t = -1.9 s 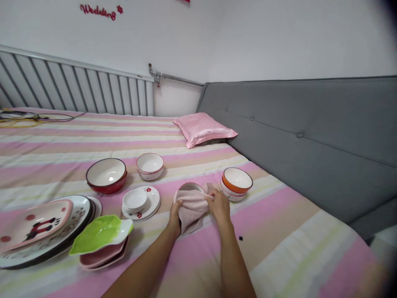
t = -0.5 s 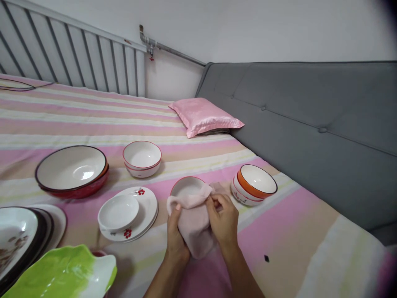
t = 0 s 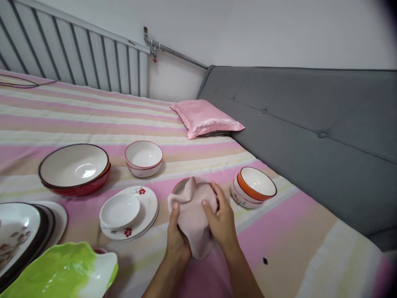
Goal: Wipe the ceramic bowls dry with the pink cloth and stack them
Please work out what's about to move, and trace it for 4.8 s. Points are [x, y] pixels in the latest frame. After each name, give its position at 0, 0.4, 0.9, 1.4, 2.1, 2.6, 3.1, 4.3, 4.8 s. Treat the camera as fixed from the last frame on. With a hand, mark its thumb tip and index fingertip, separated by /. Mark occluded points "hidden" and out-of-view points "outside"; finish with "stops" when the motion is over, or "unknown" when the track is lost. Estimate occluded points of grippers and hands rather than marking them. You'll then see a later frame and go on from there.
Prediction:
pink cloth: [195, 215] [202, 217] [215, 236] [217, 245] [211, 234] [223, 224] [234, 214] [229, 221] hidden
white red-rimmed floral bowl: [187, 190] [191, 193] [202, 210] [207, 226] [199, 209] [199, 212] [209, 213] [206, 216] [208, 222]
left hand: [180, 202]/[190, 199] [180, 203]/[189, 198] [208, 220]/[206, 200] [209, 236]/[211, 217] [197, 224]/[196, 197] [202, 223]/[187, 197] [216, 229]/[204, 194] [203, 229]/[195, 194] [208, 237]/[191, 199]
right hand: [206, 200]/[211, 182] [213, 204]/[212, 188] [223, 205]/[213, 191] [209, 215]/[194, 212] [208, 199]/[206, 189] unknown

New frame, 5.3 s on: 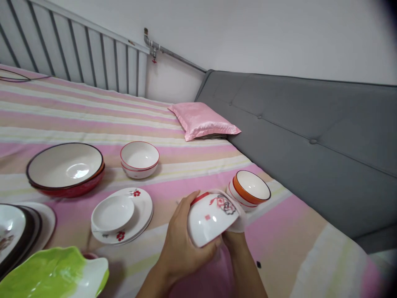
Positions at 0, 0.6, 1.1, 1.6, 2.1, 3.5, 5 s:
pink cloth: hidden [216, 230] [223, 226] [205, 224] [226, 221] [203, 219] [208, 256]
white red-rimmed floral bowl: [211, 218] [200, 226] [204, 216] [195, 208] [204, 212] [192, 208] [201, 210]
left hand: [214, 234]/[201, 194] [206, 241]/[205, 212] [196, 235]/[201, 201] [188, 219]/[185, 195] [204, 227]/[200, 197] [185, 217]/[184, 195] [204, 210]/[195, 202]

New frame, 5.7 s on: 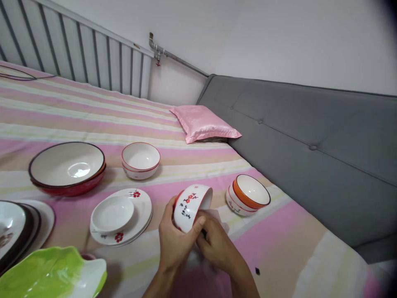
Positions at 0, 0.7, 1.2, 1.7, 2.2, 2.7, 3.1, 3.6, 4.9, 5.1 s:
pink cloth: [218, 222] [206, 244] stops
white red-rimmed floral bowl: [192, 208] [180, 197] [220, 179] [262, 182] [264, 185] [257, 186] stops
left hand: [201, 215]/[182, 196] [166, 192]/[169, 184] [192, 202]/[193, 191] [193, 201]/[199, 204] [197, 203]/[200, 208] [197, 203]/[200, 208] [199, 203]/[199, 209] [195, 202]/[197, 209] stops
right hand: [197, 230]/[188, 231] [201, 224]/[198, 199] [222, 201]/[226, 204] [261, 199]/[258, 198] [263, 199]/[261, 197] [264, 202]/[259, 195] [261, 198]/[262, 191] [257, 198]/[258, 197] [254, 197]/[260, 195] [255, 197]/[264, 195]

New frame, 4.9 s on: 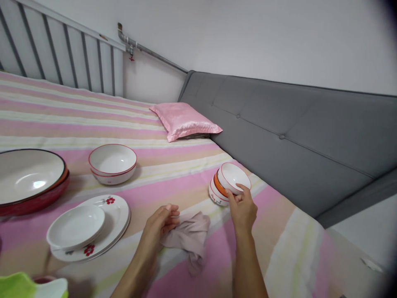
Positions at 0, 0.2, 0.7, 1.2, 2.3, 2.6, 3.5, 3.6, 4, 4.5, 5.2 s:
pink cloth: [190, 238] [190, 238] [190, 238] [190, 238] [190, 238] [190, 238] [179, 245] [179, 245] [203, 207] [182, 211] [183, 223]
white red-rimmed floral bowl: [113, 161] [113, 161] [113, 161] [113, 161] [103, 163] [116, 163] [159, 204] [157, 204] [154, 205] [172, 214] [173, 209]
left hand: [169, 203]/[175, 209] [168, 205]/[174, 211] [151, 212]/[147, 204] [153, 217]/[148, 207] [133, 213]/[139, 216] [136, 209]/[147, 211] [155, 208]/[152, 201] [153, 208]/[148, 199] [149, 207]/[144, 202] [173, 211]/[163, 208] [174, 218]/[164, 205]
right hand: [229, 189]/[235, 186] [229, 189]/[238, 186] [182, 211]/[186, 199] [171, 214]/[174, 203] [94, 171]/[100, 179] [106, 166]/[112, 176] [180, 242]/[175, 223] [180, 238]/[172, 227] [208, 195]/[211, 183] [184, 211]/[176, 199] [177, 223]/[167, 223]

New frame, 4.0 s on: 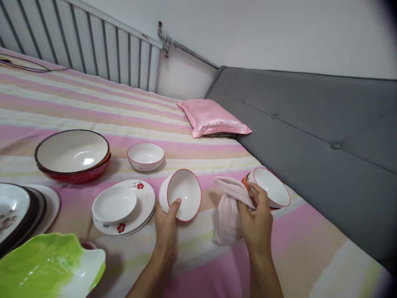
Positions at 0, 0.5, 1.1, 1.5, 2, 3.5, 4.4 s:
pink cloth: [230, 209] [206, 208] [206, 220] [213, 208] [215, 205] [226, 208] [215, 231]
white red-rimmed floral bowl: [181, 195] [197, 208] [198, 203] [199, 205] [203, 212] [195, 200] [204, 212]
left hand: [177, 197]/[172, 191] [201, 206]/[189, 200] [200, 214]/[189, 198] [203, 212]/[190, 197] [206, 219]/[200, 207] [199, 213]/[179, 187] [199, 228]/[203, 196]
right hand: [241, 197]/[245, 184] [211, 209]/[203, 194] [203, 220]/[192, 217] [216, 209]/[209, 203] [219, 207]/[209, 196] [239, 199]/[240, 189] [218, 195]/[211, 188]

